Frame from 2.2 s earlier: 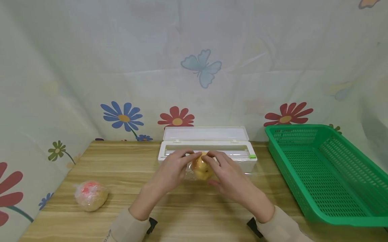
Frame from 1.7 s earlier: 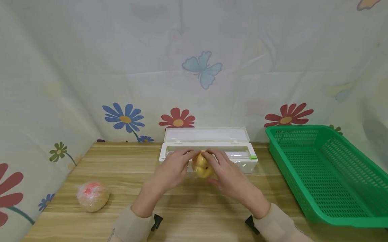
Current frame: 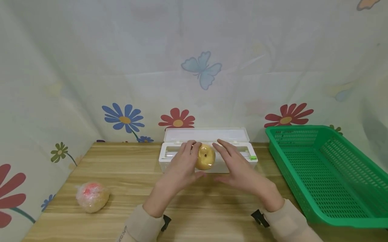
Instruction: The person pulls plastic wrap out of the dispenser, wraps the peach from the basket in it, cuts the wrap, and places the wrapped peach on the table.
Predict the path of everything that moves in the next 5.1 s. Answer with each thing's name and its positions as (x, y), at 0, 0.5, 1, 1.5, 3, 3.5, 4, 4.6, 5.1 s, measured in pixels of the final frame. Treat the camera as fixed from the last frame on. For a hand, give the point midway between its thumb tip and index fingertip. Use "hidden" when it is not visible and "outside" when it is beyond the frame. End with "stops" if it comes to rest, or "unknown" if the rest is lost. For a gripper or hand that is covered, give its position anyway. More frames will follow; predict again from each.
yellow-red peach: (204, 157) (202, 154) (201, 153) (201, 153) (202, 153) (203, 156) (205, 162) (207, 171) (208, 182)
clear plastic wrap sheet: (209, 157) (215, 155) (216, 152) (215, 152) (216, 153) (217, 155) (219, 160) (221, 167) (221, 174)
left hand: (206, 159) (205, 156) (205, 153) (205, 153) (207, 153) (209, 155) (211, 160) (212, 170) (215, 180)
right hand: (217, 161) (245, 156) (244, 155) (243, 156) stops

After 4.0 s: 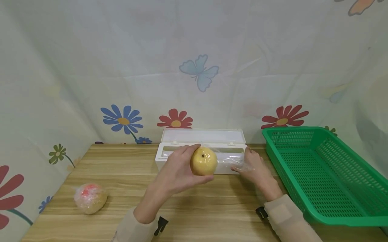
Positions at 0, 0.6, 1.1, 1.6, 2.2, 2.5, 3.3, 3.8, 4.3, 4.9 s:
yellow-red peach: (204, 162) (205, 171) (207, 182) (210, 195) (210, 205) (209, 205) (207, 199) (206, 191) (204, 185) (202, 182)
clear plastic wrap sheet: (217, 161) (219, 167) (219, 174) (218, 181) (209, 183) (208, 183) (211, 183) (217, 186) (217, 183) (216, 181)
left hand: (209, 161) (211, 170) (213, 180) (217, 192) (217, 205) (213, 206) (212, 194) (212, 184) (210, 184) (209, 182)

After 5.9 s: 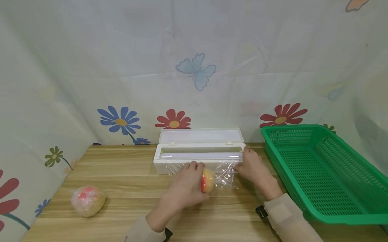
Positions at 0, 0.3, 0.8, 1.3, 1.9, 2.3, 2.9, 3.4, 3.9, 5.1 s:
yellow-red peach: (204, 180) (204, 179) (204, 177) (205, 177) (205, 180) (207, 192) (207, 209) (209, 221) (208, 224) (206, 217)
clear plastic wrap sheet: (215, 176) (216, 175) (218, 171) (220, 171) (220, 174) (221, 181) (217, 190) (212, 194) (206, 192) (206, 190)
left hand: (209, 179) (210, 176) (210, 174) (210, 174) (211, 178) (214, 188) (215, 206) (217, 218) (217, 220) (212, 205)

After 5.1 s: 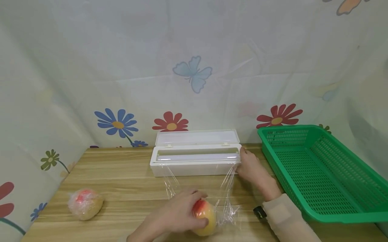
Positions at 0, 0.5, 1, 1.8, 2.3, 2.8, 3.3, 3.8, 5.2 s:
yellow-red peach: (203, 218) (202, 208) (200, 199) (200, 194) (199, 193) (199, 192) (194, 195) stops
left hand: (209, 206) (206, 197) (204, 187) (193, 191) (183, 193) (181, 188) (183, 183) (201, 176) (240, 156)
right hand: (239, 156) (239, 153) (213, 186) (223, 193) (233, 191) (237, 198) (243, 183) (244, 158) (241, 160)

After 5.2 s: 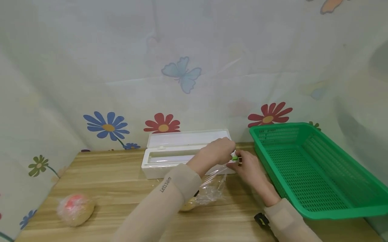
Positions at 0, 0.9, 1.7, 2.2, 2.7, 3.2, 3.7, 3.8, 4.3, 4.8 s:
green slide cutter: (235, 158) hidden (233, 158) (214, 160) (194, 160) (180, 161) (166, 163) (165, 163) (157, 163) (145, 163)
left hand: (231, 156) (233, 155) (229, 153) (213, 153) (195, 157) (181, 159) (170, 162) (169, 162) (160, 162) (151, 162)

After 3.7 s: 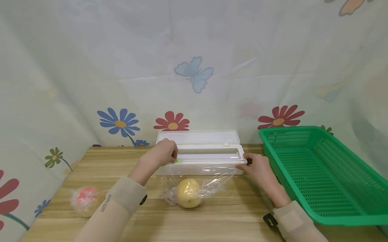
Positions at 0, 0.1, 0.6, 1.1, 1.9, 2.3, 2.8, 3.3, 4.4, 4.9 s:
yellow-red peach: (189, 193) (189, 193) (189, 193) (189, 193) (194, 190) (197, 191) (196, 192) (196, 190) (198, 194) (198, 194)
clear plastic wrap sheet: (198, 185) (198, 185) (198, 185) (198, 185) (208, 186) (211, 188) (210, 189) (210, 185) (197, 192) (194, 195)
green slide cutter: (176, 161) (175, 161) (166, 160) (155, 160) stops
left hand: (179, 160) (178, 160) (169, 160) (160, 159) (198, 189) (204, 188) (204, 186) (202, 182) (202, 178) (198, 178)
right hand: (241, 160) (241, 160) (241, 160) (241, 160) (241, 160) (242, 159) (240, 158) (239, 157) (206, 193) (207, 195)

